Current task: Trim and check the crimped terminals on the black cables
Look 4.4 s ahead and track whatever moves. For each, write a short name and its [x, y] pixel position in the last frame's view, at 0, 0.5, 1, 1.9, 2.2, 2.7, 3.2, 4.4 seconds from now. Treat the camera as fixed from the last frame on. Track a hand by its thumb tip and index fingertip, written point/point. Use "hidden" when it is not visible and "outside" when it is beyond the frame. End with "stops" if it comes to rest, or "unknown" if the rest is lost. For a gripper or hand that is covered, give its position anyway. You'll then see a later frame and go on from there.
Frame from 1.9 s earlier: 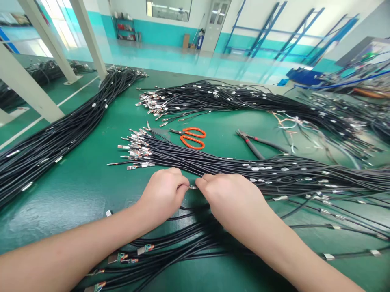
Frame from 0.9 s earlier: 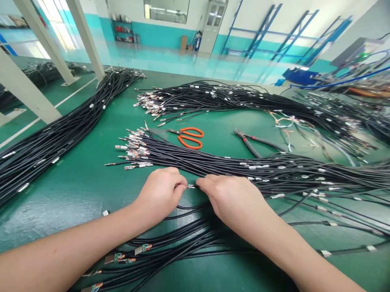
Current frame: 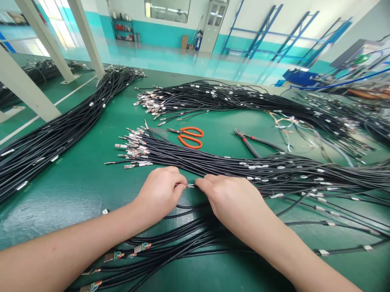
black cable with metal connector: [180, 214] [181, 214] [185, 207] [190, 204] [190, 208] [190, 207] [188, 196] [184, 202]
black tweezers: hidden hidden [205, 171] [228, 171] [228, 170] [225, 170] hidden [195, 181]
left hand: [182, 182]/[187, 192] [181, 183]/[187, 193] [182, 182]/[189, 189] [195, 182]/[198, 182] [197, 185]/[201, 181] [198, 184]/[199, 182] [187, 179]/[190, 183] [183, 180]/[188, 185]
right hand: [214, 189]/[203, 191] [213, 190]/[200, 192] [215, 174]/[206, 176] [213, 176]/[219, 190] [213, 179]/[217, 186] [213, 179]/[215, 184] [220, 168]/[217, 176] [209, 184]/[204, 187]

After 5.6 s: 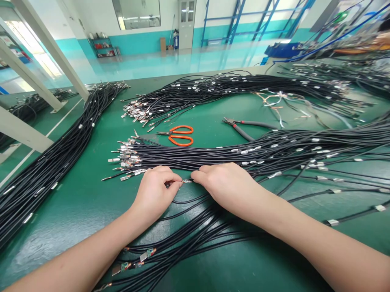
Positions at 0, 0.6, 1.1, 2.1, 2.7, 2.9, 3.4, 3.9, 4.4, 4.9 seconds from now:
black cable with metal connector: [182, 202] [183, 202] [184, 201] [184, 201] [179, 206] [174, 202] [169, 202] [169, 198] [158, 224] hidden
black tweezers: [191, 179] hidden hidden [213, 164] [222, 162] [206, 183] [196, 217] [196, 212] hidden hidden
left hand: [179, 180]/[185, 184] [178, 181]/[186, 185] [179, 181]/[185, 186] [187, 183]/[194, 179] [187, 184]/[185, 174] [178, 179]/[174, 170] [154, 167]/[153, 189] [147, 174]/[147, 195] [78, 131]/[103, 131] [143, 252]/[168, 249]
right hand: [206, 179]/[201, 183] [207, 182]/[200, 186] [201, 180]/[199, 184] [199, 172]/[205, 183] [199, 164]/[203, 176] [187, 191]/[183, 188] [182, 214]/[181, 225] [185, 207]/[183, 218] [178, 222]/[175, 226] [180, 231]/[164, 230]

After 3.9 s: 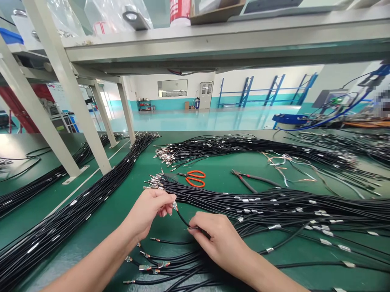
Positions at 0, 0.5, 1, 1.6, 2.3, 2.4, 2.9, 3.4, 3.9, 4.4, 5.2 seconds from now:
black cable with metal connector: [184, 221] [174, 241] hidden hidden hidden hidden hidden hidden hidden hidden hidden
black cable with metal connector: hidden hidden hidden hidden hidden hidden [203, 208] [197, 225] stops
black tweezers: [202, 232] hidden hidden hidden hidden hidden [222, 198] [219, 198] [218, 200] stops
left hand: [177, 195]/[175, 208] [156, 169]/[160, 170] [167, 247]/[182, 251] [167, 262]/[170, 273] [174, 192]/[176, 196] [172, 183]/[176, 186] [208, 214]/[205, 227] [202, 207]/[204, 207] [202, 208]/[203, 209] [201, 208]/[202, 202] [200, 208]/[205, 204]
right hand: [195, 227]/[193, 235] [188, 242]/[186, 247] [190, 251]/[178, 248] [205, 200]/[202, 201] [208, 196]/[205, 200] [207, 199]/[204, 203] [210, 194]/[211, 203] [208, 197]/[211, 206] [207, 199]/[213, 210] stops

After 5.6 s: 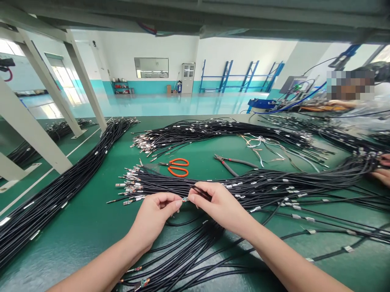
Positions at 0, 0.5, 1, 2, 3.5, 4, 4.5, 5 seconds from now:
black cable with metal connector: [177, 224] [180, 202] [174, 212] [169, 201] [170, 205] stops
black tweezers: [202, 193] [203, 194] [205, 187] [186, 209] [186, 215] stops
left hand: [183, 201]/[185, 200] [184, 202]/[186, 207] [176, 190]/[175, 194] [186, 211]/[187, 219] [188, 218]/[189, 229] [186, 220]/[187, 231] [187, 222]/[187, 235] [186, 221]/[187, 235]
right hand: [190, 193]/[197, 204] [190, 192]/[192, 203] [191, 191]/[200, 203] [187, 205]/[179, 211] [185, 213]/[184, 226] stops

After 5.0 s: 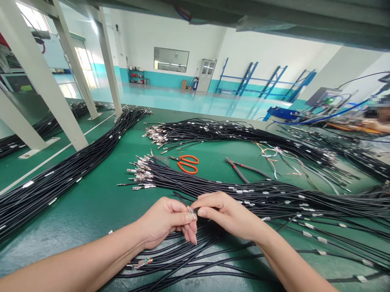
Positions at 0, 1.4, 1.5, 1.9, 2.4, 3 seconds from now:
black cable with metal connector: [181, 198] [190, 197] [193, 193] [193, 191] [193, 195] [193, 198]
black tweezers: [196, 210] [212, 201] [219, 195] [225, 187] [221, 191] [219, 196]
left hand: [196, 216]/[196, 229] [194, 196]/[200, 210] [191, 192]/[193, 204] [191, 196]/[195, 194] [192, 195]/[200, 193] [196, 200]/[199, 201]
right hand: [196, 209]/[194, 222] [198, 196]/[191, 196] [202, 191]/[196, 191] [205, 185]/[203, 189] [202, 189]/[199, 194] [199, 193]/[200, 201]

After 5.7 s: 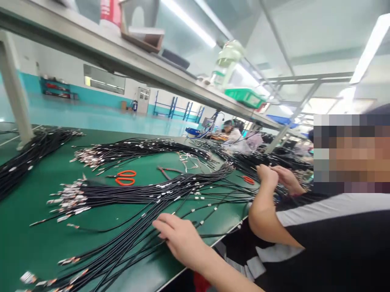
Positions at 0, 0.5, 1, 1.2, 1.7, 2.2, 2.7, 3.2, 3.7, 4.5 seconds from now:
black cable with metal connector: hidden hidden hidden hidden hidden hidden [110, 186] [126, 221] [125, 224] [123, 226]
right hand: [171, 233]/[157, 228] [187, 221]/[185, 223] [195, 215]/[187, 215] [164, 215]/[152, 210] [126, 239]/[115, 249] [127, 194]/[122, 199] [131, 191]/[126, 195] [128, 190]/[127, 196] [127, 191]/[130, 199] [127, 193]/[136, 200]

